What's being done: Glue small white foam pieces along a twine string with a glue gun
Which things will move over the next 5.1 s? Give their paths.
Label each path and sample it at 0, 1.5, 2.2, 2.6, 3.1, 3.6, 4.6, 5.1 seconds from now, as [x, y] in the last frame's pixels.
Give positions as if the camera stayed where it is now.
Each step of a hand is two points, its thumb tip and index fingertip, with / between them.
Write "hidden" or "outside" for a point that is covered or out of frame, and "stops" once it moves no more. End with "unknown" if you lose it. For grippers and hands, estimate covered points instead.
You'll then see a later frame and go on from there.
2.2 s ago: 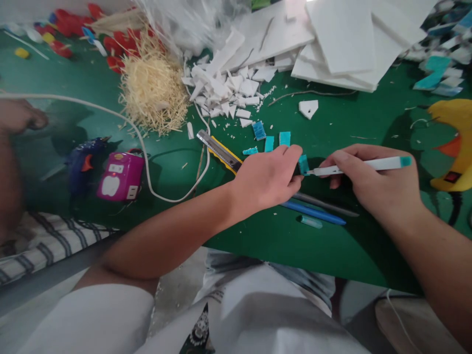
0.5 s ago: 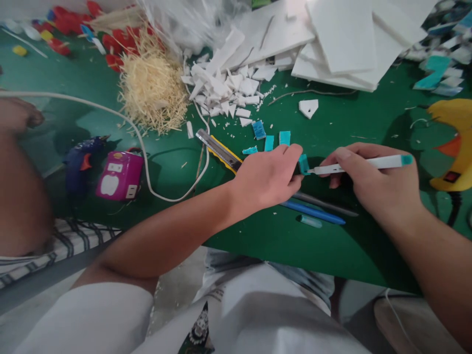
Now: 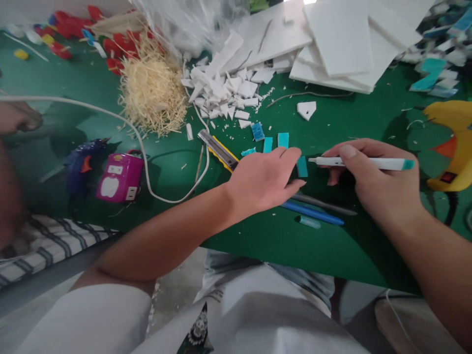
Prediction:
white marker with teal end: [361, 162] [387, 157] [404, 153] [407, 153] [406, 152] [430, 150] [378, 160] [378, 160]
teal rectangular foam piece: [302, 167] [296, 129] stops
white house-shaped foam piece with hole: [306, 109] [306, 109] [306, 109] [306, 109] [312, 108] [316, 159] [305, 164] [305, 160]
left hand: [293, 179]/[289, 161] [315, 219]/[301, 228] [283, 152]/[275, 149] [301, 171]/[315, 149] [301, 122]/[308, 102] [301, 160]/[320, 145] [300, 169]/[289, 160] [300, 168]/[291, 155]
right hand: [330, 147]/[326, 162] [360, 128]/[344, 152] [381, 124]/[355, 146] [383, 123]/[357, 147] [380, 124]/[358, 146] [411, 122]/[385, 138] [345, 141]/[338, 156] [348, 138]/[339, 155]

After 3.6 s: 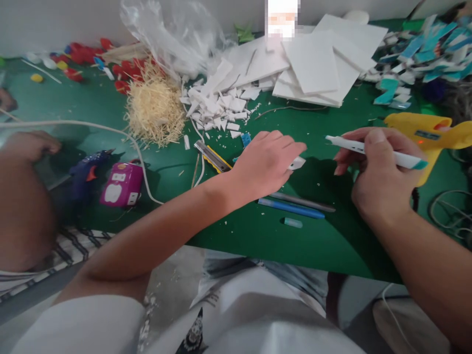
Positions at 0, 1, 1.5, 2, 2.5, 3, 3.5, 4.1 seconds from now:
white marker with teal end: [376, 152] [341, 162] [341, 162] [339, 161] [338, 162] [338, 163] [331, 166] [331, 167]
white house-shaped foam piece with hole: [296, 163] [288, 167] [288, 164] [290, 161] [290, 169] [287, 169] [280, 171] [280, 172]
left hand: [285, 164]/[301, 151] [285, 172]/[276, 165] [285, 172]/[277, 160] [285, 165]/[273, 165] [288, 174]/[273, 169] [280, 174]/[275, 169] [273, 175]/[269, 172] [272, 177]/[269, 171]
right hand: [360, 132]/[346, 144] [315, 147]/[311, 160] [316, 145]/[313, 159] [313, 146]/[310, 159] [311, 149]/[309, 160] [311, 154]/[311, 158] [300, 154]/[306, 168] [307, 157]/[307, 167]

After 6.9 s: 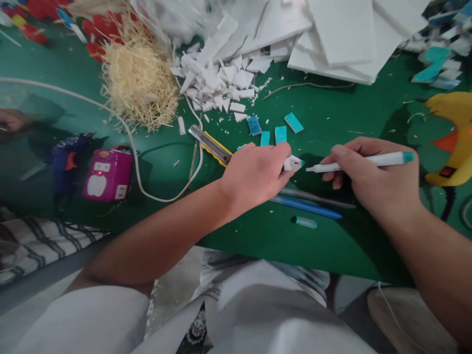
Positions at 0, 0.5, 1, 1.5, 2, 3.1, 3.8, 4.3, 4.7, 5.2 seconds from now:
white marker with teal end: [360, 163] [358, 160] [361, 157] [357, 158] [358, 162] [356, 159] [356, 161] [357, 163] [357, 162] [349, 158]
right hand: [323, 149]/[325, 163] [322, 150]/[323, 160] [324, 151]/[327, 153] [326, 153]/[328, 159] [324, 156]/[328, 163] [325, 153]/[325, 159] [320, 153]/[324, 161] [322, 156]/[326, 162] [319, 155]/[324, 163] [321, 152]/[321, 156]

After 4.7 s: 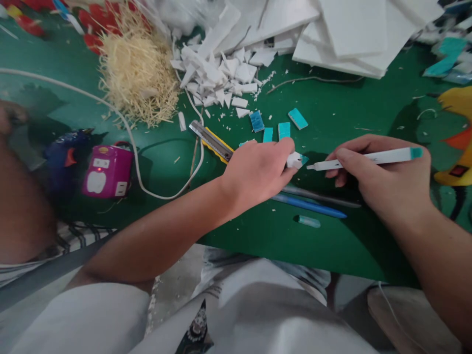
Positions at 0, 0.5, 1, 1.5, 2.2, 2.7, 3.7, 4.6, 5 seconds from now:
right hand: [324, 152]/[330, 161] [327, 149]/[326, 153] [328, 152]/[328, 158] [325, 154]/[329, 162] [321, 149]/[328, 164] [330, 151]/[327, 160] [324, 149]/[324, 152] [321, 151]/[323, 158] [322, 149]/[322, 158]

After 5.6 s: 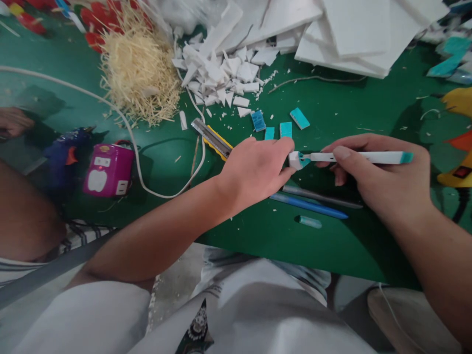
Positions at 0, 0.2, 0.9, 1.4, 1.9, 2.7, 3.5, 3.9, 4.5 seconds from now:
right hand: [328, 149]/[325, 158] [330, 154]/[327, 163] [321, 150]/[321, 152] [317, 150]/[323, 165] [324, 150]/[322, 156] [324, 149]/[322, 154] [322, 151]/[322, 161] [321, 152]/[320, 156] [328, 151]/[324, 163]

